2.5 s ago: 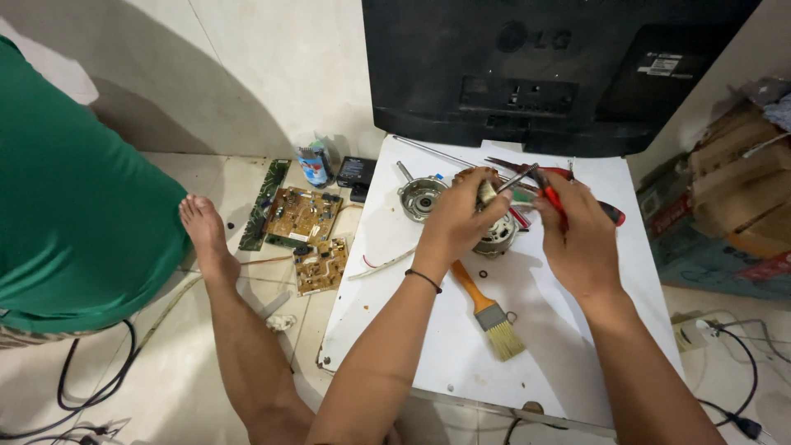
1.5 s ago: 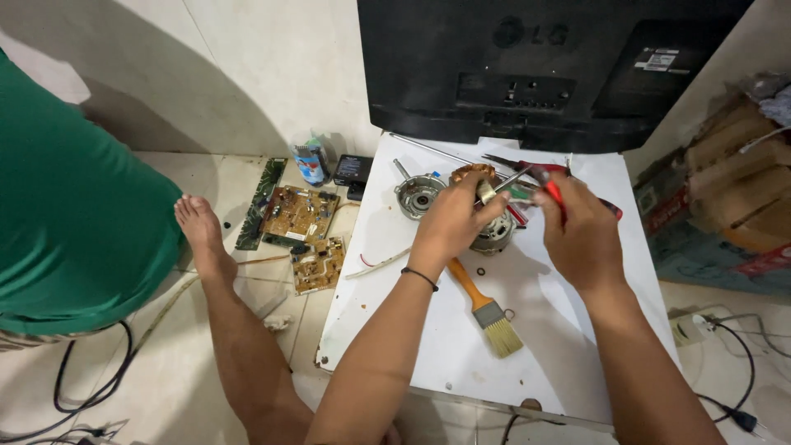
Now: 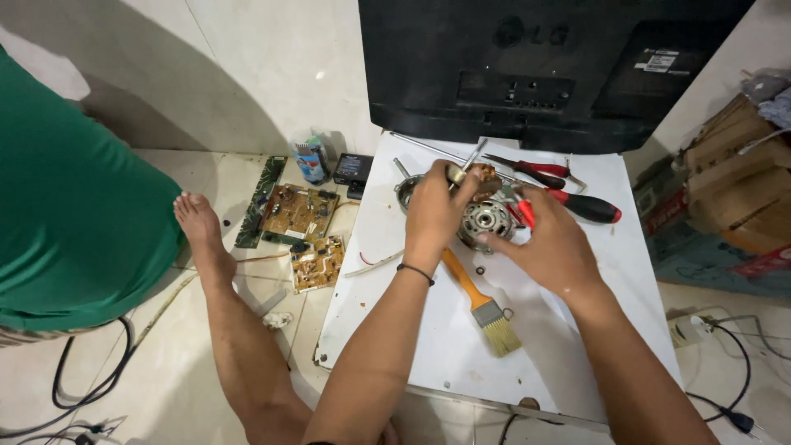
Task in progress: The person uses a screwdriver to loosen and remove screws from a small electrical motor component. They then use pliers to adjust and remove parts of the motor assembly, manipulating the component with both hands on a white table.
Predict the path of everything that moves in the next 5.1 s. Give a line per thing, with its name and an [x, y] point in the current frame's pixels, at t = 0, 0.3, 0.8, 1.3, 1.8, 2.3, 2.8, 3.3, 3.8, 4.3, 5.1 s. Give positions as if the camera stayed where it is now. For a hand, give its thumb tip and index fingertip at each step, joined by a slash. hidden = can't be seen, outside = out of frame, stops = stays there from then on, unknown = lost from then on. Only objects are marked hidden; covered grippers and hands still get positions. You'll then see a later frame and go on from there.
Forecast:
silver motor end cover: [486, 224] [483, 224] [495, 210] [605, 170] [634, 165] [608, 168] [583, 173] [522, 184] [477, 172] [484, 188] [496, 195]
motor rotor with steel shaft: [456, 176] [447, 171] [451, 174] [505, 215] [516, 247] [516, 258] [513, 252] [510, 244] [506, 235] stops
red utility knife: [524, 213] [506, 225] [527, 221] [587, 232] [606, 230] [588, 233] [576, 244] [552, 248] [551, 214] [522, 207] [510, 212]
left hand: [477, 171]/[454, 171] [468, 163]/[443, 168] [474, 168]/[448, 171] [520, 233]/[505, 210] [526, 270]/[512, 240] [544, 260]/[519, 222] [560, 249]/[522, 153] [549, 228]/[504, 153] [439, 163]/[467, 145] [461, 160]/[492, 156] [491, 177]/[499, 204]
right hand: [484, 240]/[519, 196] [480, 257]/[505, 209] [496, 228]/[515, 219] [638, 164]/[602, 177] [665, 172]/[625, 169] [662, 171]/[596, 160] [631, 167]/[563, 154] [573, 169]/[524, 198] [563, 178]/[545, 174] [516, 215]/[516, 204] [510, 223]/[512, 207]

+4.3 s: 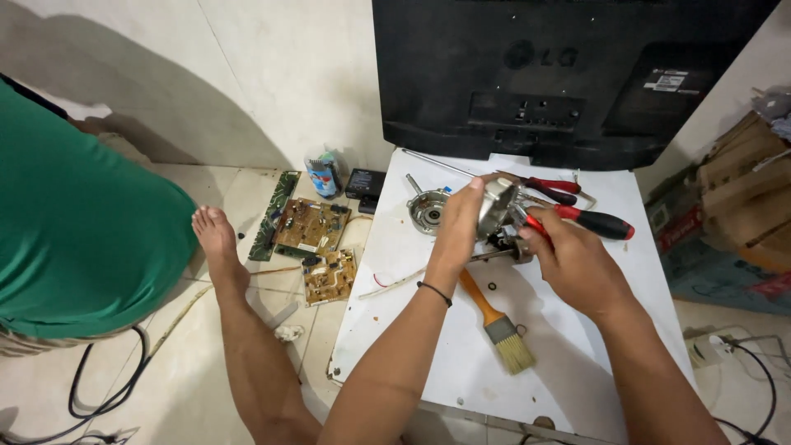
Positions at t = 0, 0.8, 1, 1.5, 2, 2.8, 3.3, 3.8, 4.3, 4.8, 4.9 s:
silver motor end cover: [496, 205] [507, 212] [510, 212] [511, 216] [509, 214] [507, 215] [507, 213] [502, 213] [472, 206] stops
red utility knife: [533, 222] [521, 227] [521, 228] [515, 233] [517, 226] [510, 232] [520, 222] [516, 229] [537, 223] [521, 232] [522, 232]
left hand: [473, 177]/[502, 173] [502, 193]/[510, 220] [505, 189]/[514, 219] [504, 195]/[514, 219] [501, 191]/[507, 224] [496, 195]/[505, 221] [496, 187]/[512, 207] [490, 184]/[505, 189] [444, 165]/[446, 174] [451, 166]/[448, 173] [457, 167]/[450, 175]
right hand: [527, 230]/[526, 220] [521, 238]/[523, 223] [518, 238]/[524, 222] [515, 238]/[516, 230] [515, 238]/[519, 229] [509, 242]/[513, 232] [515, 235]/[520, 219] [515, 240]/[518, 230] [526, 224]/[528, 208] [514, 231]/[515, 230] [513, 230]/[516, 226]

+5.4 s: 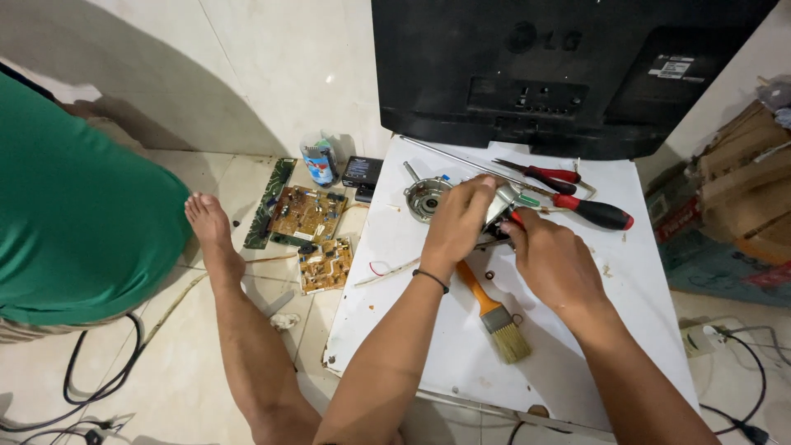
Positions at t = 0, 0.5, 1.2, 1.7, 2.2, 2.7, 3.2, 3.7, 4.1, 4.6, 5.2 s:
red utility knife: [515, 218] [504, 228] [514, 218] [502, 226] [514, 215] [502, 225] [515, 215] [502, 227] [501, 226] [516, 215] [519, 214]
right hand: [512, 228]/[519, 220] [503, 237]/[506, 231] [511, 229]/[517, 220] [499, 237]/[503, 231] [508, 230]/[518, 218] [498, 236]/[506, 227] [508, 228]/[518, 217] [500, 238]/[508, 231] [499, 237]/[505, 230] [510, 228]/[520, 217] [514, 229]/[522, 221]

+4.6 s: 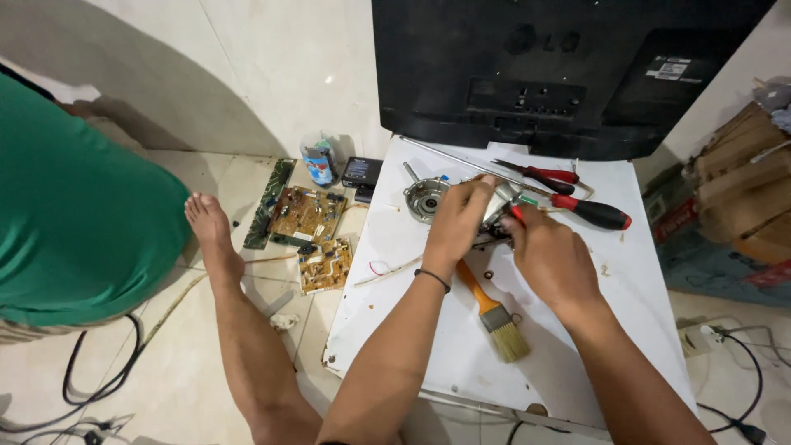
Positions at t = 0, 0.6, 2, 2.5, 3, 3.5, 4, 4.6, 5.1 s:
silver motor end cover: [498, 204] [502, 204] [502, 204] [502, 208] [498, 203] [496, 207] [473, 199] [473, 186] [445, 176]
red utility knife: [517, 214] [520, 212] [519, 214] [506, 227] [517, 214] [518, 232] hidden [541, 211] [600, 240]
left hand: [490, 172]/[489, 215] [494, 179]/[488, 220] [492, 177]/[487, 220] [497, 184]/[489, 225] [487, 174]/[485, 220] [489, 173]/[484, 217] [445, 160]/[445, 163] [450, 158]/[457, 161] [426, 152]/[446, 165]
right hand: [511, 227]/[520, 215] [515, 227]/[523, 220] [513, 227]/[521, 217] [506, 236]/[509, 227] [512, 225]/[524, 213] [506, 238]/[509, 225] [544, 201]/[538, 194] [525, 209]/[530, 186] [576, 209]/[585, 201]

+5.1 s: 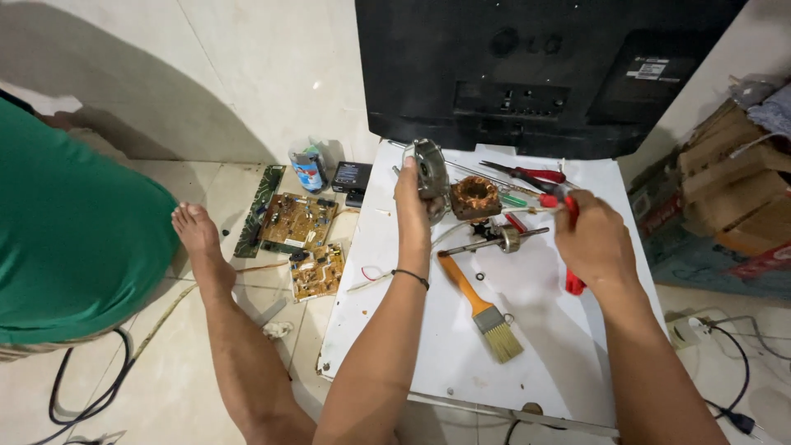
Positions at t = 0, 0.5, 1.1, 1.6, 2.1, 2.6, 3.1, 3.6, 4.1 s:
silver motor end cover: [429, 180] [438, 181] [451, 187] [450, 186] [443, 185] [443, 189] [453, 196] [461, 196] [430, 185]
red utility knife: [572, 241] [550, 284] stops
red-handled needle-nose pliers: [528, 176] [528, 176] [528, 176] [513, 171] [516, 155] [486, 240] stops
left hand: [409, 157]/[430, 169] [423, 162]/[419, 162] [427, 165]/[439, 198] [415, 157]/[432, 162] [410, 159]/[443, 158] [403, 166]/[430, 164] [414, 166]/[438, 168] [442, 172]/[445, 182] [395, 158]/[416, 157]
right hand: [559, 208]/[568, 200] [541, 237]/[559, 225] [576, 214]/[590, 211] [527, 183]/[536, 166] [520, 168]/[537, 156] [505, 232]/[486, 248] [492, 236]/[476, 261] [504, 228]/[484, 256] [496, 232]/[481, 262]

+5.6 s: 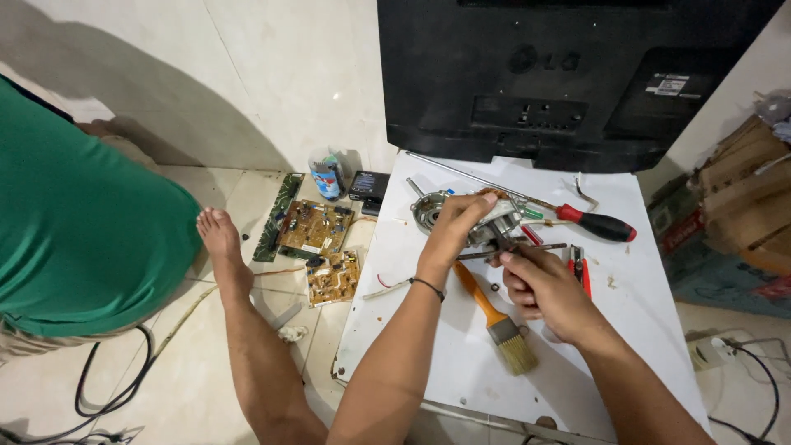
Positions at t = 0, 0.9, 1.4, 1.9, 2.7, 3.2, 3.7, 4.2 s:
silver motor end cover: [493, 218] [497, 219] [510, 214] [562, 264] [513, 221] [469, 196] [488, 216] [492, 220]
red-handled needle-nose pliers: [506, 248] [511, 272] [538, 258] [593, 293] [541, 260] [530, 250] [512, 272] [510, 277]
left hand: [492, 197]/[497, 221] [492, 205]/[503, 215] [543, 238]/[524, 182] [596, 310]/[580, 225] [537, 242]/[520, 186] [437, 164]/[450, 169] [470, 188]/[486, 193] [477, 189]/[492, 196]
right hand: [501, 254]/[501, 273] [504, 263]/[502, 262] [506, 256]/[520, 246] [532, 274]/[544, 244] [523, 270]/[533, 259] [525, 237]/[507, 236] [500, 266]/[502, 291] [502, 266]/[493, 283]

